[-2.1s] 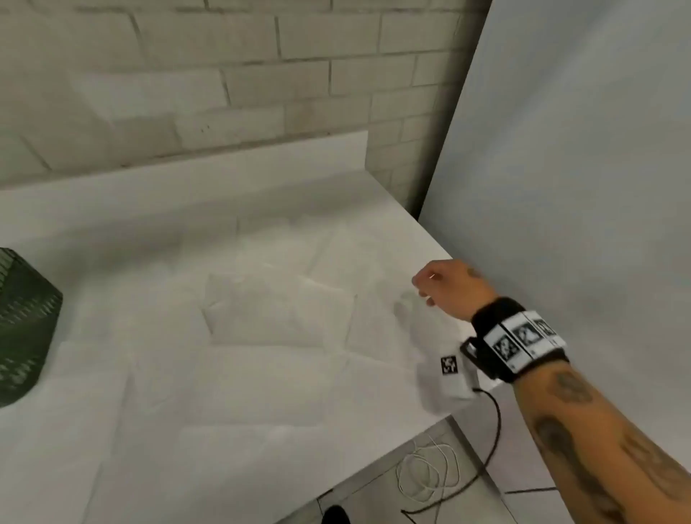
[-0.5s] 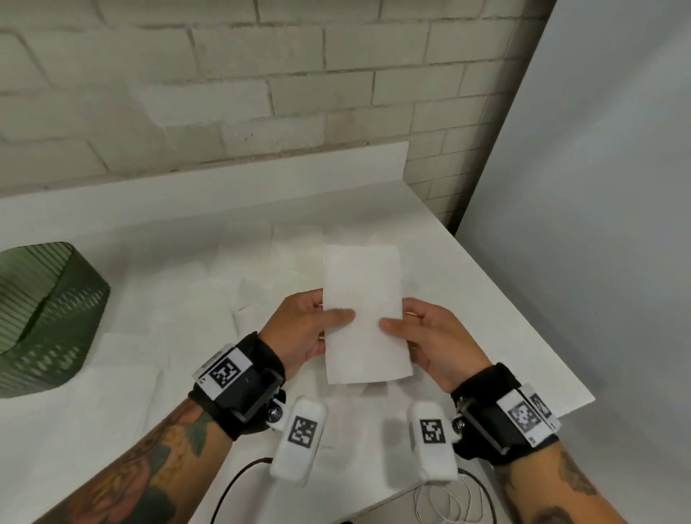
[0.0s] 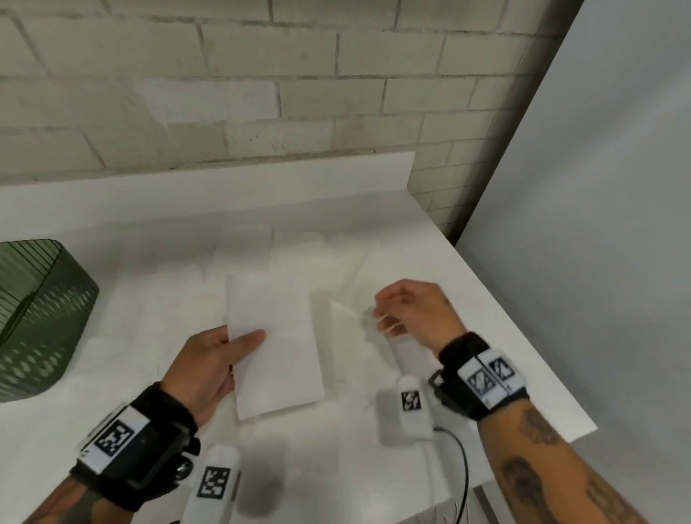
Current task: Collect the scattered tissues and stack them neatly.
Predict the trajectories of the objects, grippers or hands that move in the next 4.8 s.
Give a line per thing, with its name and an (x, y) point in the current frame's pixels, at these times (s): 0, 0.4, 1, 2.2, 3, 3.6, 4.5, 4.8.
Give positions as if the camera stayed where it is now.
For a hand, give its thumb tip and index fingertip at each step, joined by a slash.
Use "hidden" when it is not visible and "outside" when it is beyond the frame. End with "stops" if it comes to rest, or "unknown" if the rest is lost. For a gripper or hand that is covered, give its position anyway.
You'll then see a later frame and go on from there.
stack of white tissues: (274, 341) (262, 338) (266, 321) (236, 330) (227, 316) (235, 319) (242, 323) (256, 323)
white tissue: hidden hidden hidden hidden hidden hidden (378, 267) (345, 265)
left hand: (261, 334)/(270, 332) (244, 324)/(256, 325) (251, 311)/(262, 312) (188, 305)/(213, 302) (158, 291)/(198, 289) (179, 281)/(221, 283) (213, 303)/(228, 296) (226, 303)/(241, 299)
right hand: (382, 309)/(378, 305) (389, 249)/(367, 250) (361, 265)/(362, 268) (270, 307)/(245, 277) (236, 283)/(257, 307) (248, 294)/(262, 310) (389, 281)/(406, 268) (345, 258)/(347, 236)

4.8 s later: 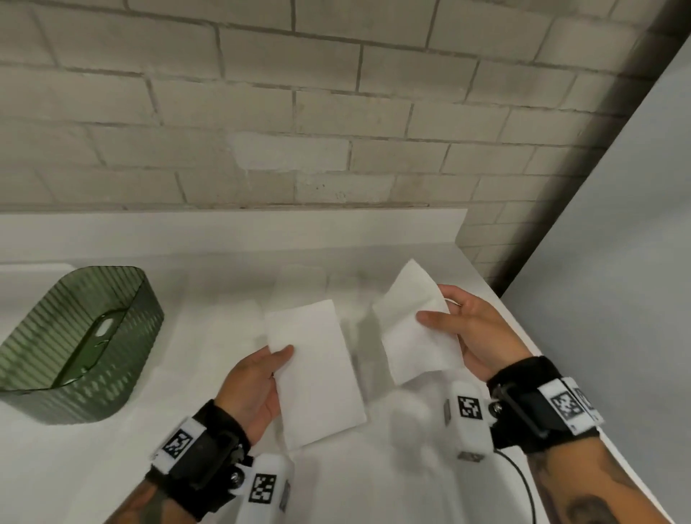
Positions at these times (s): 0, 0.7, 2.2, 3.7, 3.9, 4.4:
stack of white tissues: (315, 372) (316, 371) (270, 365) (292, 357) (268, 358) (251, 351)
white tissue: hidden hidden hidden (353, 304) (353, 304) (357, 320)
left hand: (293, 349)/(304, 345) (273, 335)/(306, 344) (250, 353)/(259, 345) (289, 340)/(293, 330) (262, 345)/(263, 334) (246, 337)/(249, 330)
right hand: (417, 319)/(416, 294) (324, 369)/(335, 334) (387, 327)/(398, 321) (301, 326)/(303, 320) (339, 295)/(340, 289) (357, 315)/(382, 294)

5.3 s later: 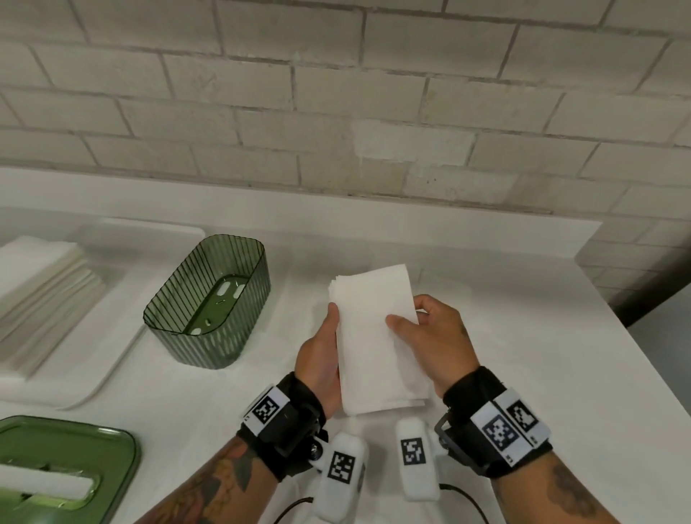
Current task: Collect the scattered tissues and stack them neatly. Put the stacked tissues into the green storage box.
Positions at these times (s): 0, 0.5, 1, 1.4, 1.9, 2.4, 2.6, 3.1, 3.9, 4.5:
stack of white tissues: (377, 339) (372, 348) (339, 343) (339, 341) (351, 342) (368, 351) (364, 349) (362, 348) (374, 322) (307, 296)
left hand: (334, 304)/(368, 318) (359, 320)/(375, 325) (327, 316)/(336, 312) (325, 314)/(334, 312) (337, 312)/(347, 311) (337, 313)/(364, 324) (351, 333)/(362, 325) (346, 326)/(347, 312) (340, 355)/(341, 313) (196, 265)/(203, 255)
right hand: (391, 315)/(393, 309) (383, 321)/(386, 315) (457, 299)/(479, 295) (445, 307)/(482, 297) (442, 288)/(446, 267) (374, 326)/(382, 305) (369, 320)/(384, 302) (374, 326)/(377, 323) (379, 352)/(372, 306) (319, 297)/(309, 270)

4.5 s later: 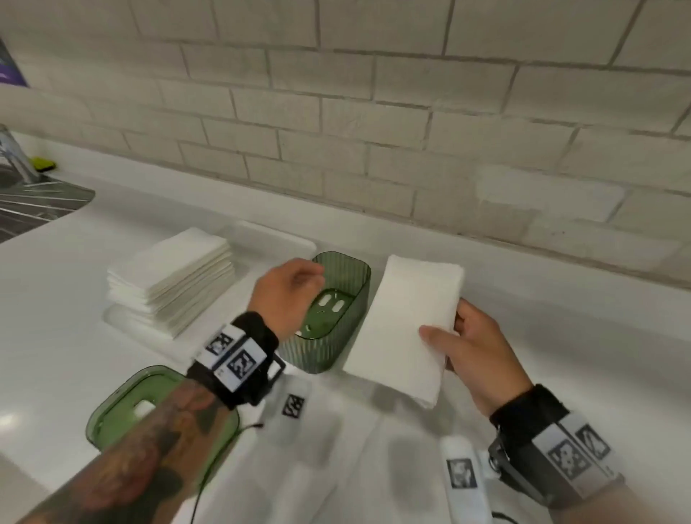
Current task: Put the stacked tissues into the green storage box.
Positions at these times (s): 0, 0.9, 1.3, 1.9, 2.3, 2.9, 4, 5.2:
stack of white tissues: (408, 327) (317, 308) (314, 314) (304, 319) (312, 317) (324, 314) stops
stack of white tissues: hidden hidden hidden hidden (397, 356) (427, 385) (459, 378) (448, 372)
left hand: (320, 277)/(326, 270) (280, 293)/(287, 296) (280, 293)/(286, 294) (281, 294)/(285, 294) (363, 322)/(376, 318) (404, 420)/(399, 378) (430, 338)/(447, 338) (426, 318)/(446, 323)
right hand: (425, 332)/(421, 304) (319, 293)/(344, 254) (322, 273)/(319, 282) (291, 283)/(300, 302) (445, 343)/(441, 342) (433, 392)/(457, 361) (486, 365)/(476, 349) (485, 351)/(488, 351)

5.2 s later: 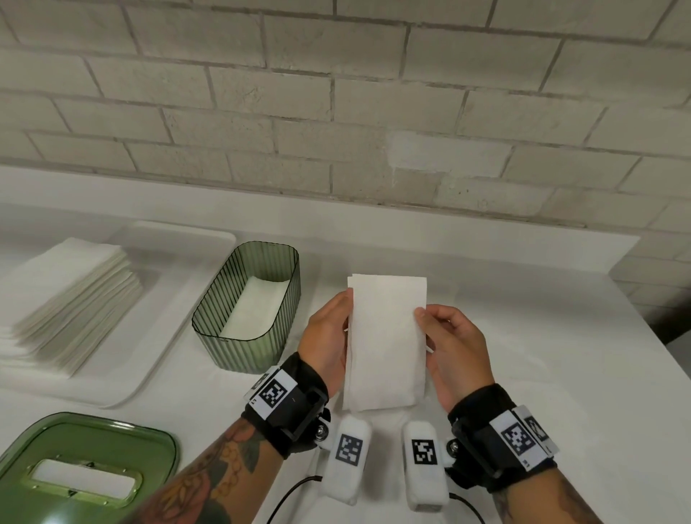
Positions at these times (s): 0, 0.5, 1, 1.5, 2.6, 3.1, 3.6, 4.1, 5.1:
stack of white tissues: (387, 340) (384, 326) (378, 311) (346, 308) (356, 333) (350, 327) (364, 327) (361, 325) (347, 331)
white tissue: hidden hidden hidden (426, 302) (424, 293) (390, 311) hidden hidden hidden
white tissue: hidden hidden hidden hidden (441, 367) (437, 376) (426, 385) (415, 393) (460, 295)
left hand: (359, 293)/(378, 293) (370, 308)/(377, 289) (365, 327)/(363, 299) (342, 311)/(343, 305) (348, 326)/(349, 305) (346, 288)/(360, 287) (333, 285)/(364, 294) (341, 288)/(362, 294) (328, 297)/(342, 304)
right hand: (417, 313)/(419, 311) (398, 317)/(393, 295) (387, 328)/(386, 302) (446, 292)/(451, 291) (443, 324)/(433, 305) (419, 333)/(405, 313) (402, 341)/(395, 324) (392, 342)/(387, 328) (469, 279)/(454, 274)

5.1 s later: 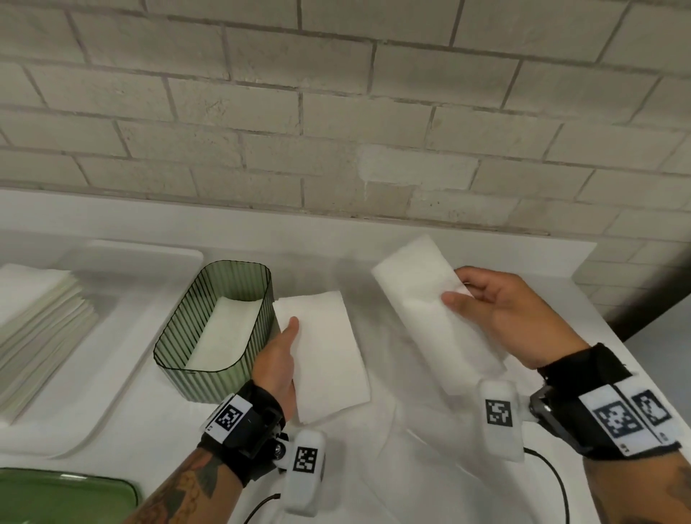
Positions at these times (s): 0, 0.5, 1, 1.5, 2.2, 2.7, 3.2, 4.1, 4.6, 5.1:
stack of white tissues: (324, 354) (347, 357) (342, 357) (341, 367) (330, 367) (340, 362) (348, 363) (358, 314) (357, 319) (309, 299)
white tissue: (437, 313) (409, 324) (397, 320) (401, 335) hidden hidden hidden hidden hidden hidden
left hand: (303, 319)/(318, 324) (303, 318)/(337, 321) (324, 321)/(343, 317) (335, 336)/(341, 332) (328, 324)/(345, 330) (324, 329)/(356, 322) (312, 316)/(344, 326) (351, 330)/(342, 304) (335, 347)/(330, 302) (287, 280)/(272, 243)
right hand: (445, 297)/(431, 291) (414, 290)/(403, 291) (404, 293)/(392, 288) (409, 304)/(411, 313) (329, 338)/(343, 335) (357, 340)/(372, 335) (374, 332)/(375, 339) (377, 335)/(367, 305) (374, 349)/(371, 305) (331, 303)/(327, 279)

